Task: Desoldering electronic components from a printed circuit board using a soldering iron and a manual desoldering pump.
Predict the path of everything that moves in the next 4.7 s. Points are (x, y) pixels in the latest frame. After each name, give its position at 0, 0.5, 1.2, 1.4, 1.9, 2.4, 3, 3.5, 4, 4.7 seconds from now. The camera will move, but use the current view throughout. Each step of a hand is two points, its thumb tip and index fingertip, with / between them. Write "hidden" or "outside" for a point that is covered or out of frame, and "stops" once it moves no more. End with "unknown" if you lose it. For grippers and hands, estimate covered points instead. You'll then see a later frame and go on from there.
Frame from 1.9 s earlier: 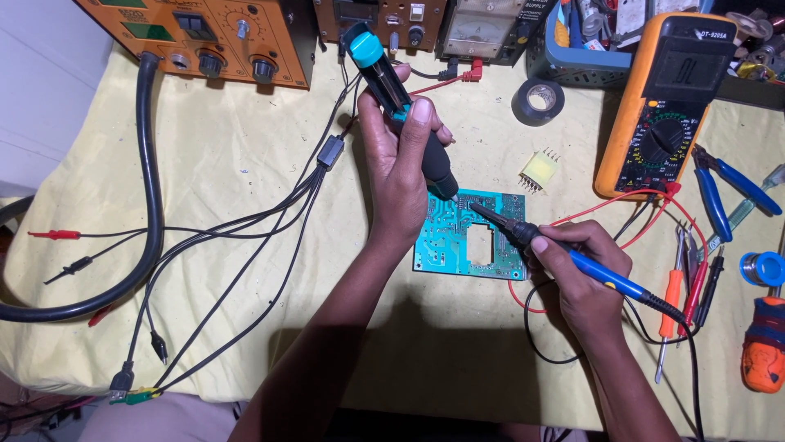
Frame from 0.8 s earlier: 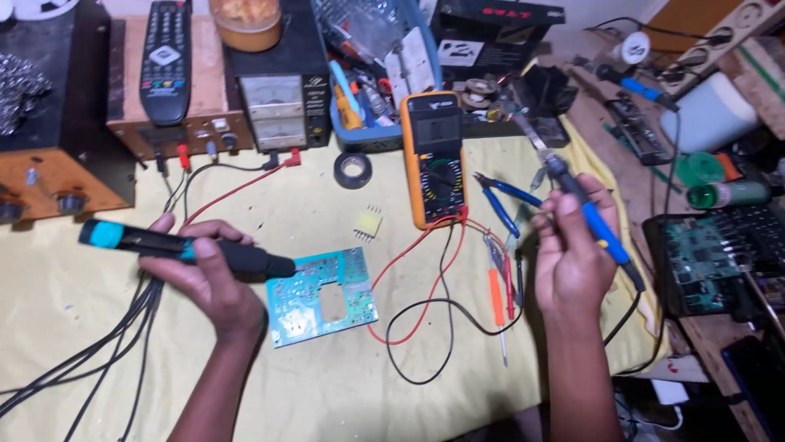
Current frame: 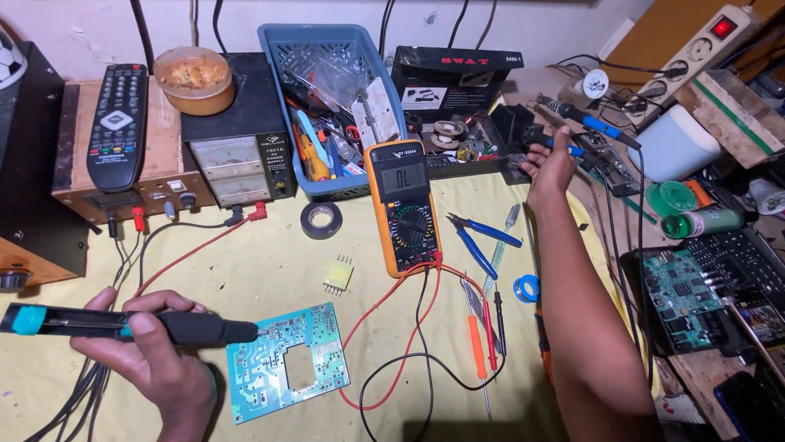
black and teal desoldering pump: (133, 325) (128, 324) (132, 324) (134, 325) (139, 324) (147, 322) (150, 319) (150, 320) (149, 318) (114, 327)
blue-handled soldering iron: (562, 146) (543, 149) (542, 140) (542, 140) (542, 140) (542, 140) (542, 140) (542, 140) hidden hidden
blue-handled soldering iron: (591, 123) (591, 123) (678, 160) (626, 257) (469, 342) (383, 360) (382, 362) (361, 383) (349, 393) (350, 393)
left hand: (137, 312)/(111, 299) (134, 310)/(109, 298) (138, 310)/(112, 298) (138, 312)/(111, 297) (146, 312)/(123, 294) (164, 312)/(136, 292) (169, 307)/(139, 287) (168, 305)/(140, 288) (169, 305)/(140, 286) (113, 316)/(101, 300)
right hand: (567, 128)/(548, 133) (525, 153)/(518, 150) (677, 133)/(658, 128) (616, 236)/(620, 243) (450, 341)/(446, 322) (351, 366)/(345, 345) (350, 369)/(345, 345) (329, 393)/(328, 374) (317, 405)/(318, 386) (318, 406)/(319, 384)

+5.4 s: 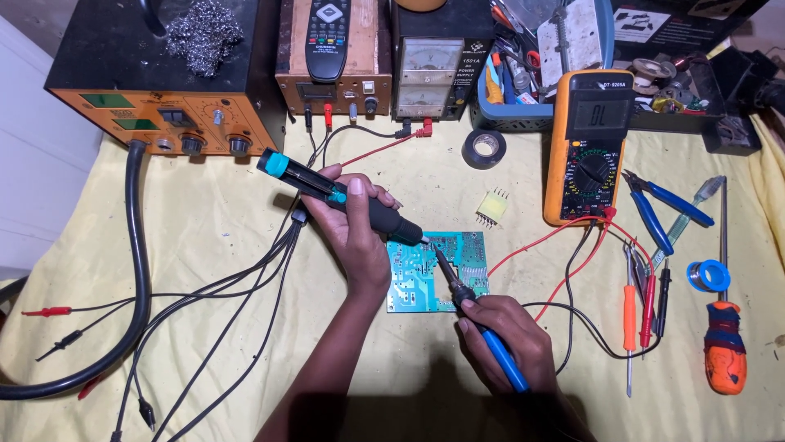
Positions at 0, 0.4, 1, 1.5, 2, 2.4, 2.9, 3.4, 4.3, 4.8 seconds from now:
black and teal desoldering pump: (342, 199) (351, 198) (356, 196) (381, 196) (395, 186) (314, 279) (353, 279) (307, 251) (357, 208) (355, 205)
blue-handled soldering iron: (482, 327) (481, 327) (483, 325) (487, 323) (552, 313) (520, 317) (513, 316) (516, 316) (510, 317) (508, 315)
left hand: (354, 183)/(338, 171) (366, 186)/(351, 170) (366, 189)/(355, 171) (401, 194)/(389, 178) (422, 186)/(406, 156) (240, 243)/(341, 310) (293, 229)/(371, 313) (290, 236)/(316, 227) (382, 196)/(345, 173) (383, 197)/(347, 170)
right hand: (460, 326)/(462, 307) (461, 327)/(463, 308) (463, 326)/(463, 308) (467, 323)/(467, 306) (537, 303)/(536, 289) (499, 310)/(496, 294) (492, 309)/(487, 289) (494, 310)/(488, 294) (489, 312)/(487, 294) (485, 318)/(482, 298)

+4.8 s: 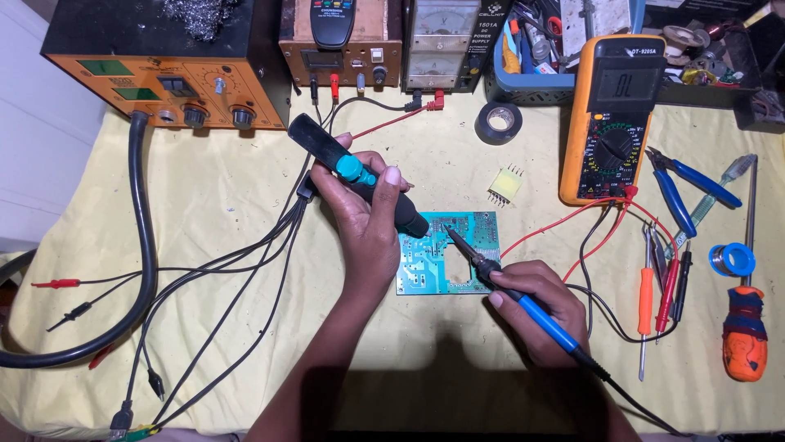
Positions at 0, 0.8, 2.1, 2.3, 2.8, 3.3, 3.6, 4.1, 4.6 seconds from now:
black and teal desoldering pump: (361, 178) (359, 179) (363, 179) (361, 178) (363, 179) (359, 181) (347, 176) (366, 170) (376, 169)
blue-handled soldering iron: (518, 296) (527, 287) (515, 300) (515, 299) (507, 304) stops
left hand: (389, 170)/(352, 142) (390, 173)/(349, 143) (396, 174)/(356, 145) (396, 174)/(356, 146) (399, 174)/(354, 145) (384, 174)/(341, 138) (357, 171)/(347, 151) (380, 163)/(379, 154) (393, 164)/(390, 155)
right hand: (493, 299)/(491, 278) (503, 293)/(499, 277) (494, 299)/(491, 280) (493, 299)/(490, 280) (489, 299)/(483, 287) (489, 300)/(479, 291) stops

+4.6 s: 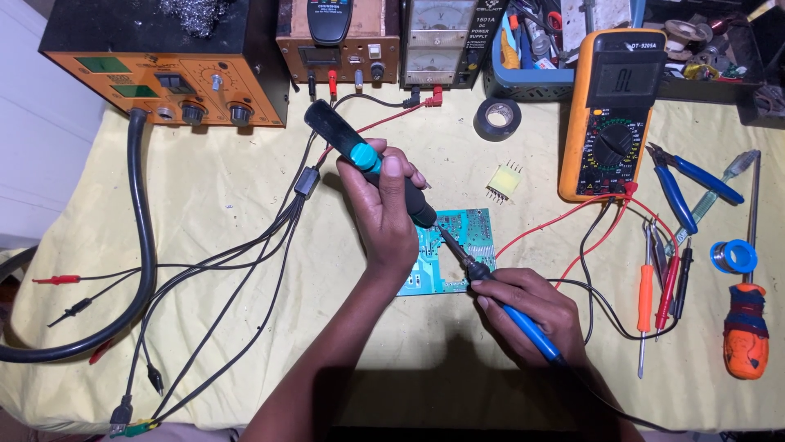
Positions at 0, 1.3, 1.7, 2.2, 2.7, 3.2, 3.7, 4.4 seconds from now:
black and teal desoldering pump: (372, 166) (350, 183) (357, 190) stops
blue-handled soldering iron: (502, 303) (532, 289) (516, 289) (511, 294) (495, 305) (497, 306) (488, 309) (485, 311)
left hand: (389, 160)/(386, 152) (385, 179)/(374, 167) (383, 181)/(381, 177) (388, 183)/(386, 179) (391, 185)/(390, 180) (389, 182)/(391, 188) stops
right hand: (483, 301)/(474, 285) (509, 287)/(511, 270) (496, 287)/(499, 273) (491, 286)/(493, 274) (476, 299)/(477, 292) (476, 300)/(481, 290) (470, 303)/(472, 291) (466, 305)/(471, 292)

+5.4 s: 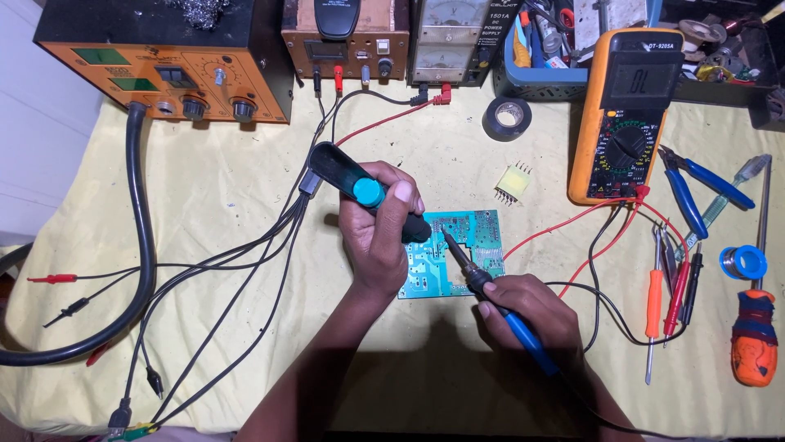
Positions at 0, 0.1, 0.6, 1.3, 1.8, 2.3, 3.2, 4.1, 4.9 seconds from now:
black and teal desoldering pump: (372, 195) (369, 191) (341, 167) (371, 173) (377, 171) (416, 158) (355, 198) (362, 194) (363, 194)
blue-handled soldering iron: (500, 311) (495, 313) (499, 311) (498, 310) (498, 311) (565, 301) (512, 304) (495, 311) (491, 316)
left hand: (404, 184)/(406, 190) (398, 181)/(398, 181) (363, 167)/(333, 129) (392, 179)/(385, 160) (399, 176)/(393, 159) (442, 173)/(437, 147) (363, 202)/(376, 176) (396, 185)/(385, 180) (396, 186)/(383, 178)
right hand: (483, 305)/(487, 294) (477, 307)/(481, 296) (481, 304)/(486, 295) (479, 303)/(484, 296) (477, 305)/(483, 296) (547, 297)/(562, 283) (492, 303)/(492, 284) (474, 308)/(479, 291) (468, 314)/(471, 292)

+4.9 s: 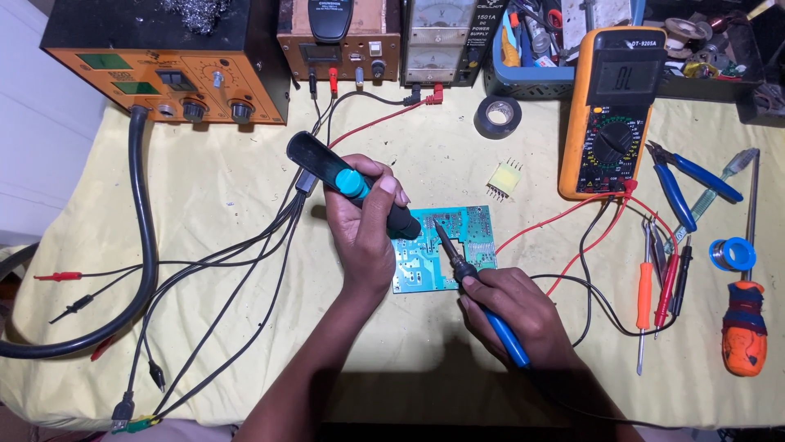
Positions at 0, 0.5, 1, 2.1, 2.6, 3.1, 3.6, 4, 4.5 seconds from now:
black and teal desoldering pump: (356, 188) (354, 186) (353, 187) (355, 187) (355, 188) (356, 188) (354, 187) (352, 184) (361, 156)
left hand: (388, 179)/(375, 172) (388, 179)/(375, 172) (387, 181)/(374, 173) (389, 180)/(378, 173) (389, 181)/(378, 174) (389, 181)/(378, 174) (390, 181)/(377, 172) (381, 175)/(369, 166) (387, 144)/(366, 124)

